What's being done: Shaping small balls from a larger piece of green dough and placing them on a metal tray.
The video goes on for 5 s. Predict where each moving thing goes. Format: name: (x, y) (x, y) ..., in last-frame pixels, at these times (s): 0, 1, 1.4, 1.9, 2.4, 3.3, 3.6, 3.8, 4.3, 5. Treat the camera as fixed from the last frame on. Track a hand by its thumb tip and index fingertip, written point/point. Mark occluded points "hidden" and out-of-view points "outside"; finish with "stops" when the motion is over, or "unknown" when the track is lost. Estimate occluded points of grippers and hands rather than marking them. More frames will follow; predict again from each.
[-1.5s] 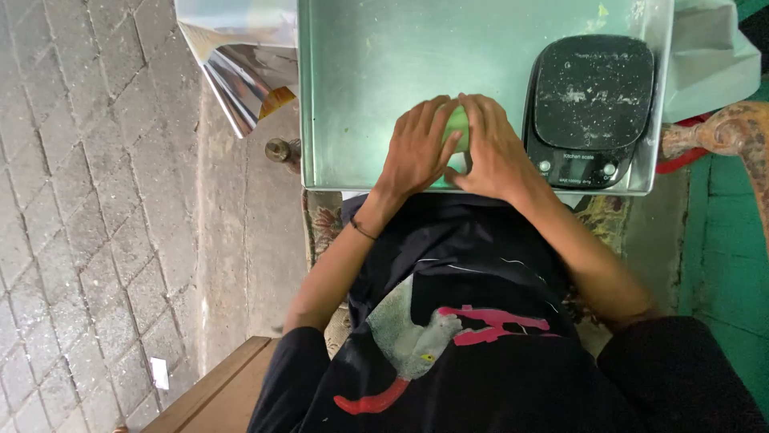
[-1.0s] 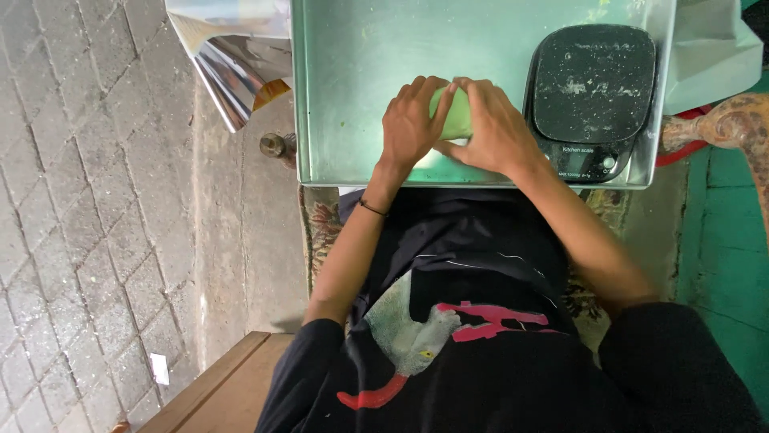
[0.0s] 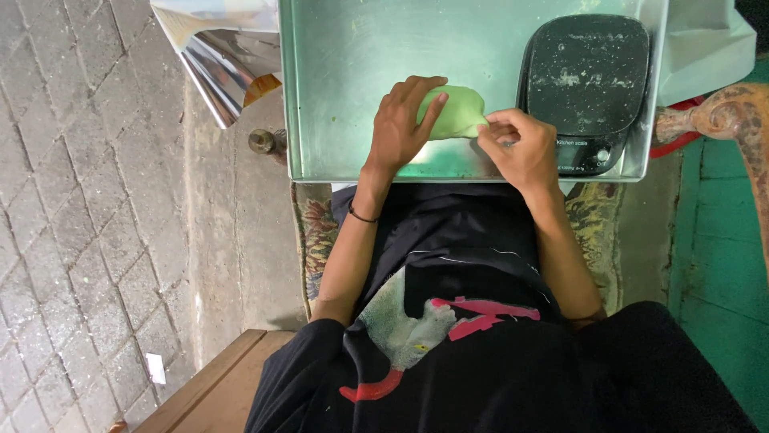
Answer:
large lump of green dough: (446, 113) (440, 113) (440, 113) (440, 113) (440, 113) (462, 111) (459, 111) (458, 112) stops
small piece of green dough: (483, 129) (586, 87) (584, 74) stops
left hand: (443, 98)/(444, 84) (441, 100)/(443, 81) (440, 99)/(442, 82) (519, 170)/(531, 143) (508, 153)/(513, 141) (459, 124)/(466, 91) (460, 124)/(466, 91) (460, 126)/(466, 94) stops
right hand: (479, 129)/(485, 120) (602, 86)/(587, 76) (581, 89)/(595, 73) (672, 97)/(661, 110) (609, 108)/(587, 130) (472, 120)/(483, 102) (473, 121)/(483, 109) (478, 125)/(485, 117) (511, 127)/(511, 115) (590, 81)/(591, 66)

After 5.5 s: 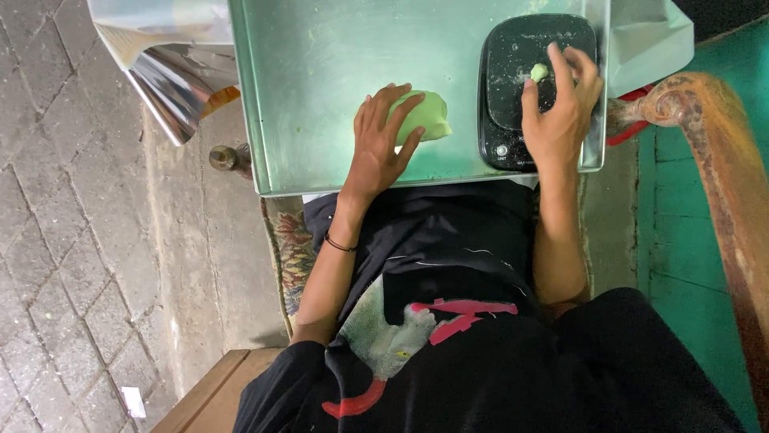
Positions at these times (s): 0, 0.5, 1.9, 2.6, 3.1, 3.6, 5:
large lump of green dough: (416, 117) (414, 118) (396, 122) stops
small piece of green dough: (538, 72) (538, 72) (534, 71) (535, 74) (531, 82) hidden (528, 84)
right hand: (530, 79)/(549, 48) (442, 137)/(444, 120) (532, 74)/(537, 62) (527, 78)/(540, 75) (528, 83)/(538, 87) (505, 89)/(509, 79) (538, 93)/(536, 81)

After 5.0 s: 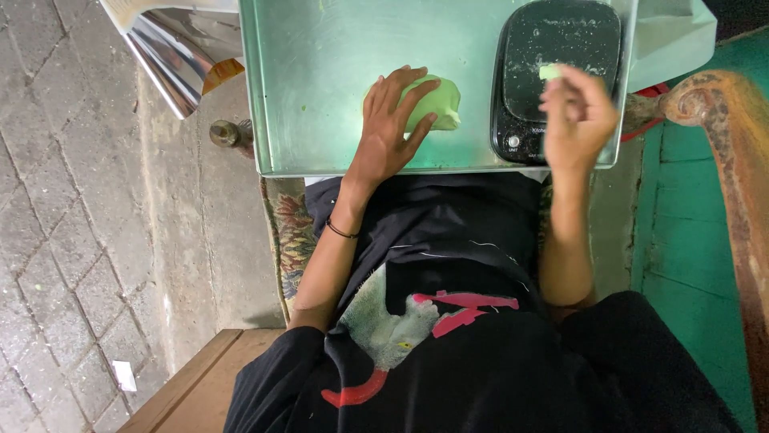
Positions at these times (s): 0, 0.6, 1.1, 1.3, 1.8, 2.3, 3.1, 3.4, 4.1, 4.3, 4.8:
small piece of green dough: (549, 72) (548, 68) (488, 101) (450, 124) (440, 122) (435, 115) (431, 132) (419, 122) (427, 146) (432, 141) (423, 136)
left hand: (434, 114)/(437, 85) (433, 114)/(435, 85) (444, 126)/(441, 85) (450, 135)/(459, 107) (445, 132)/(434, 123) (433, 123)/(429, 112) (427, 133)/(434, 119) (423, 125)/(417, 118) (434, 151)/(434, 103) (441, 161)/(438, 107) (440, 155)/(439, 111)
right hand: (559, 82)/(558, 70) (546, 75)/(558, 63) (482, 104)/(490, 93) (448, 126)/(453, 107) (443, 114)/(445, 115) (451, 106)/(438, 103) (440, 132)/(434, 130) (432, 127)/(433, 116) (433, 146)/(435, 153) (437, 140)/(444, 114) (431, 133)/(429, 125)

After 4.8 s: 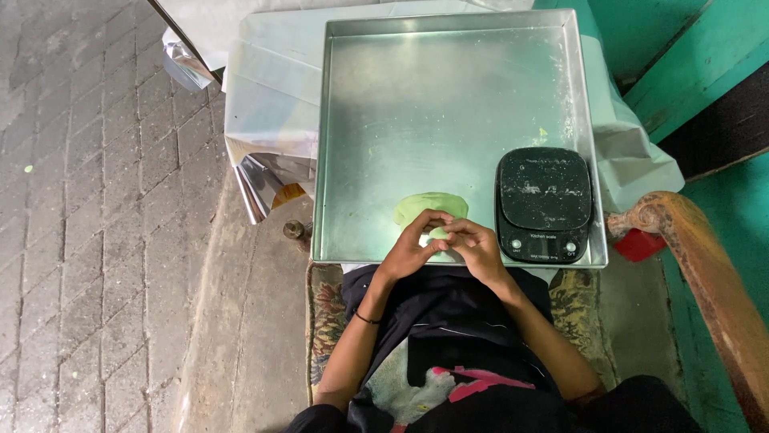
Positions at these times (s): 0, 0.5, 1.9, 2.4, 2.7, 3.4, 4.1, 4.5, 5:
small piece of green dough: (441, 235) (446, 240) (455, 245) (444, 239) (449, 236) (441, 253) (451, 228) (446, 220) (445, 227)
left hand: (453, 246)/(451, 215) (452, 247)/(455, 210) (449, 251)/(453, 215) (449, 253)/(450, 214) (447, 247)/(452, 215) (444, 237)/(453, 215) (446, 237)/(444, 227) (441, 225)/(439, 219) (444, 234)/(442, 231)
right hand: (447, 233)/(446, 228) (448, 241)/(453, 243) (461, 243)/(463, 236) (454, 239)/(448, 219) (464, 227)/(458, 226) (440, 252)/(442, 255) (457, 225)/(463, 221) (447, 227)/(449, 214) (447, 232)/(450, 222)

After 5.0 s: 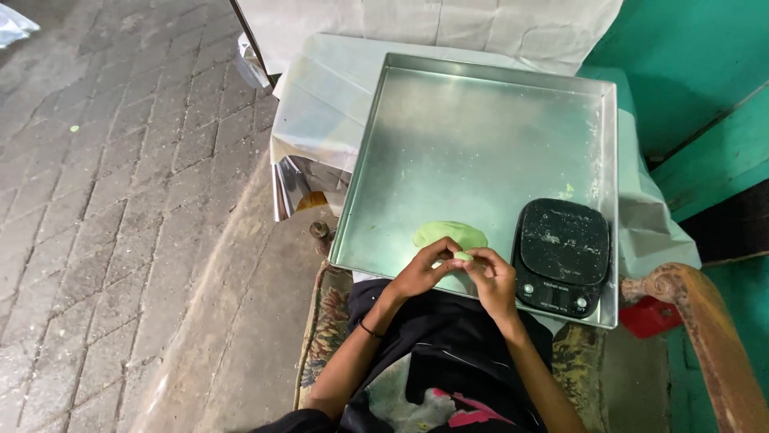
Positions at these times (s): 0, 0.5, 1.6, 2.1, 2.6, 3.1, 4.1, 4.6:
left hand: (463, 262)/(461, 258) (462, 260)/(457, 254) (461, 260)/(463, 242) (464, 263)/(458, 252) (462, 263)/(466, 248) (459, 258)/(457, 248) (459, 260)/(457, 238) (460, 261)/(460, 249)
right hand: (465, 261)/(468, 253) (464, 269)/(474, 266) (465, 266)/(474, 263) (464, 263)/(465, 252) (465, 270)/(472, 269) (469, 258)/(468, 250) stops

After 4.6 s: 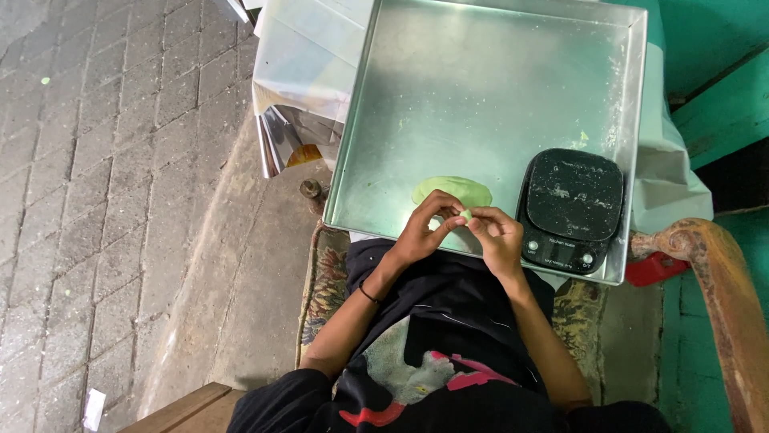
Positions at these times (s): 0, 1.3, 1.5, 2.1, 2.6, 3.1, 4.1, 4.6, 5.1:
small piece of green dough: (466, 215) (469, 214) (469, 223) (466, 216) (432, 200) (435, 207) (440, 219) (439, 220) (444, 225)
left hand: (463, 220)/(463, 208) (466, 218)/(468, 206) (464, 217)/(462, 198) (468, 222)/(468, 201) (429, 168)/(445, 156) (418, 187)/(463, 155) (431, 182)/(461, 166) (431, 184)/(457, 167) (440, 189)/(467, 174)
right hand: (467, 217)/(468, 212) (473, 215)/(476, 213) (468, 223)/(476, 218) (470, 219)/(469, 214) (452, 234)/(454, 196) (424, 256)/(435, 168) (478, 209)/(487, 197) (483, 219)/(488, 212) (458, 235)/(451, 220)

